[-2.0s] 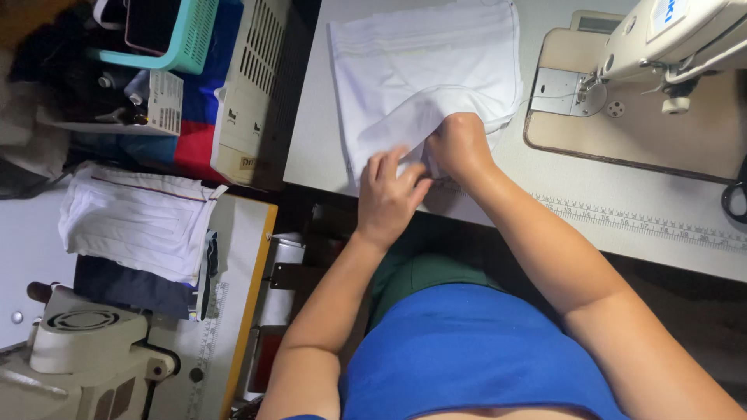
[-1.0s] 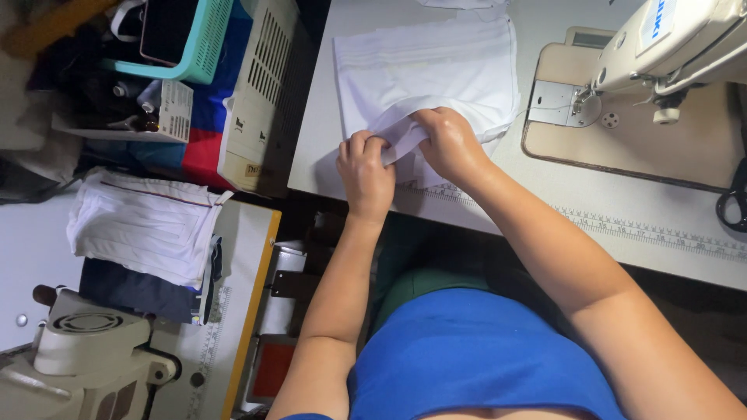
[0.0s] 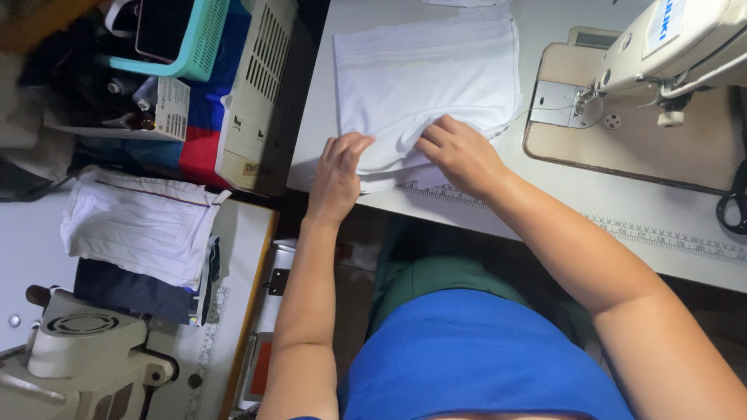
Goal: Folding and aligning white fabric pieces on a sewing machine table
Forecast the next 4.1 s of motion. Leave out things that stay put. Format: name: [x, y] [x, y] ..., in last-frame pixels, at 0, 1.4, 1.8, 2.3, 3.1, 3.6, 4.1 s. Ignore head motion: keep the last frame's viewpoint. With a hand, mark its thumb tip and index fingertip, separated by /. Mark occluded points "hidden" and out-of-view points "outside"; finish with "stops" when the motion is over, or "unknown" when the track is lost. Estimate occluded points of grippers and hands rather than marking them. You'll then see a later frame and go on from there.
left hand: [349, 156]/[374, 140] [399, 138]/[396, 103] [422, 133]/[408, 122] [380, 123]/[382, 128] [363, 124]/[365, 133] [365, 124]/[367, 130] [381, 143]/[373, 120]
right hand: [434, 145]/[423, 143] [422, 152]/[405, 132] [442, 127]/[440, 78] [433, 128]/[430, 127] [409, 136]/[404, 141] [400, 141]/[395, 128] [415, 108]/[412, 96]

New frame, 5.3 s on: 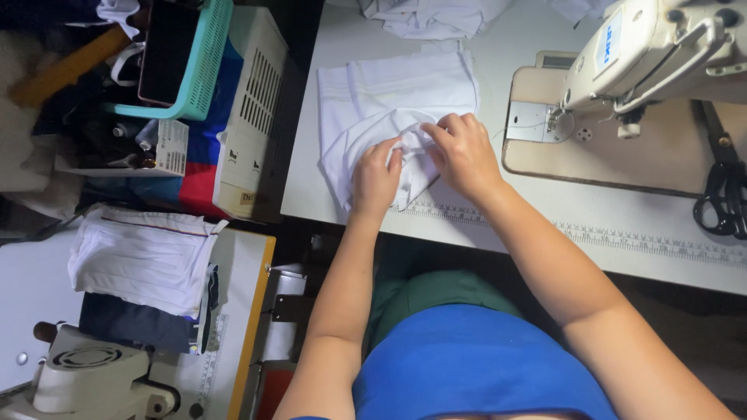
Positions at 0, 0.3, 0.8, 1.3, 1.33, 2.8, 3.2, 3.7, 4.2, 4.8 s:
layered white fabric piece: [397, 124] [401, 125] [409, 127] [410, 135] [410, 135] [414, 159] [407, 156] stops
left hand: [397, 153]/[397, 139] [401, 160]/[398, 166] [418, 198]/[404, 198] [387, 231]/[394, 217] [386, 227]/[392, 210] [383, 130]/[361, 98] [379, 123]/[362, 90] [373, 151]/[374, 133] [371, 233]/[367, 201] [359, 186]/[364, 180]
right hand: [435, 150]/[426, 130] [486, 144]/[479, 140] [470, 193]/[468, 187] [486, 205]/[477, 192] [487, 203]/[479, 194] [453, 126]/[487, 92] [437, 182]/[465, 127] [459, 233]/[464, 188] [430, 229]/[432, 228] [396, 219]/[384, 199]

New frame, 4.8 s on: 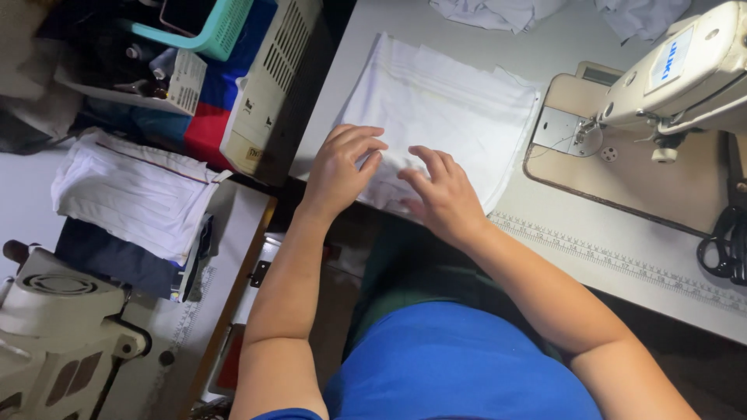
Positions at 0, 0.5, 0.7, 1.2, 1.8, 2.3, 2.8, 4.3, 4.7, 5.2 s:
left hand: [379, 156]/[385, 150] [427, 180]/[430, 177] [406, 149]/[404, 145] [435, 131]/[407, 115] [419, 127]/[393, 108] [418, 125]/[394, 104] [409, 114]/[387, 91] [406, 116]/[385, 98] [412, 119]/[411, 119] [392, 121]/[399, 126]
right hand: [408, 196]/[403, 172] [451, 144]/[430, 142] [454, 140]/[431, 136] [449, 128]/[426, 124] [446, 142]/[426, 146] [445, 121]/[430, 126] [422, 125]/[417, 123] [455, 107]/[447, 109] [436, 116]/[437, 94] [456, 121]/[447, 124]

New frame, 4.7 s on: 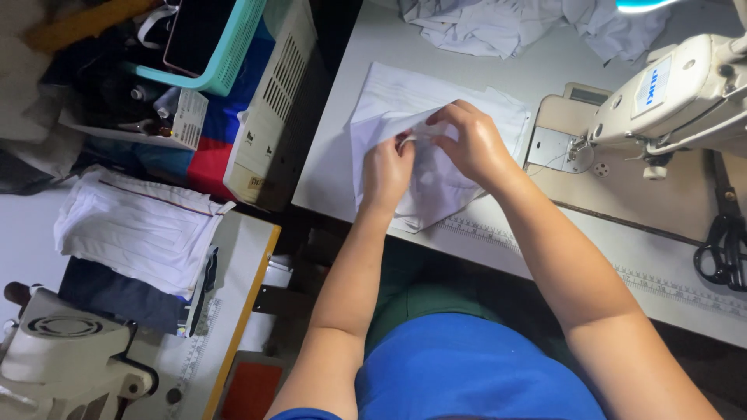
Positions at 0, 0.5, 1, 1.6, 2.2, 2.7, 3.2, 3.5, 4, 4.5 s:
layered white fabric piece: [432, 142] [432, 141] [429, 140] [431, 142] [425, 152] [424, 164] [428, 156] [430, 163] [429, 159] [422, 165]
left hand: [409, 146]/[408, 146] [390, 148]/[396, 152] [420, 164]/[423, 137] [411, 197]/[436, 166] [331, 201]/[324, 189] [318, 209]/[330, 206] [336, 199]/[346, 183] [382, 180]/[383, 149] [393, 164]/[380, 124] [413, 135]/[394, 101]
right hand: [432, 142]/[432, 122] [451, 146]/[443, 149] [445, 134]/[444, 140] [457, 168]/[444, 174] [465, 220]/[459, 218] [477, 231]/[472, 224] [480, 235]/[474, 228] [495, 239]/[491, 242] [463, 235]/[463, 198] [479, 175]/[483, 137]

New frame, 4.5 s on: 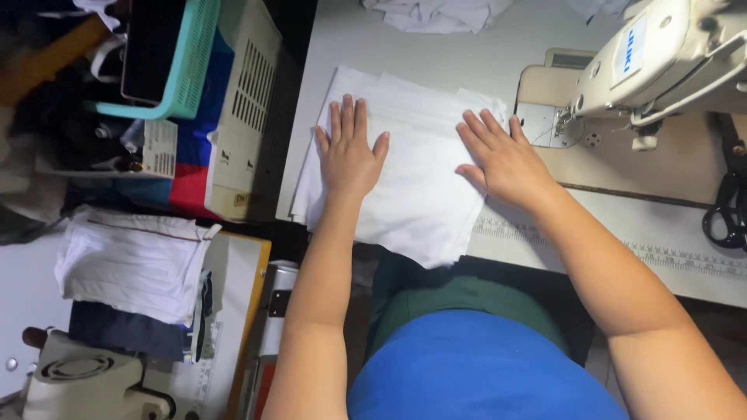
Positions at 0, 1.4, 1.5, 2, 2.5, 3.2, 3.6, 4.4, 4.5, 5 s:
layered white fabric piece: [399, 166] [423, 170] [431, 172] [438, 174] [442, 177] [447, 182] [460, 194] [485, 196] [486, 195] [486, 189]
left hand: [386, 135]/[361, 103] [478, 130]/[478, 93] [485, 131]/[486, 98] [508, 101]/[509, 66] [485, 109]/[478, 98] [480, 103]/[474, 102] [514, 124]/[507, 122] [553, 166]/[564, 140] [554, 163]/[565, 136] [554, 155]/[565, 131]
right hand: [459, 169]/[459, 128] [490, 269]/[488, 265] [496, 273]/[494, 270] [505, 275]/[499, 268] [517, 282]/[512, 277] [521, 292]/[515, 287] [534, 303]/[526, 297] [553, 307]/[545, 300] [554, 305]/[545, 298] [554, 295]/[549, 290]

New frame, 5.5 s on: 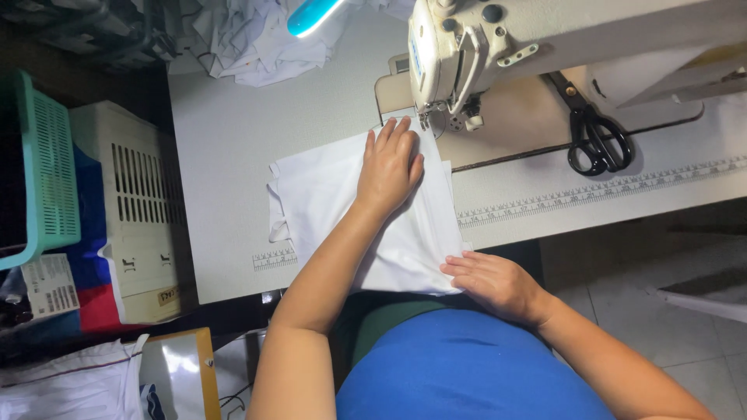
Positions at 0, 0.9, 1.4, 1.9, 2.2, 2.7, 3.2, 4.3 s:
layered white fabric piece: [369, 208] [366, 212] [363, 206] [362, 205] [362, 206] [359, 198] [357, 192] [351, 171]
left hand: [419, 156]/[415, 136] [334, 197]/[318, 163] [334, 194]/[317, 161] [332, 193]/[315, 160] [332, 193]/[315, 160] [329, 183]/[312, 149] [326, 175]/[308, 143] [318, 146]/[300, 114]
right hand: [458, 288]/[454, 283] [455, 289]/[450, 284] [455, 282]/[449, 279] [454, 280]/[448, 277] [457, 283]/[451, 279] [451, 275]/[446, 271] [449, 260]/[445, 256] [437, 232]/[433, 228]

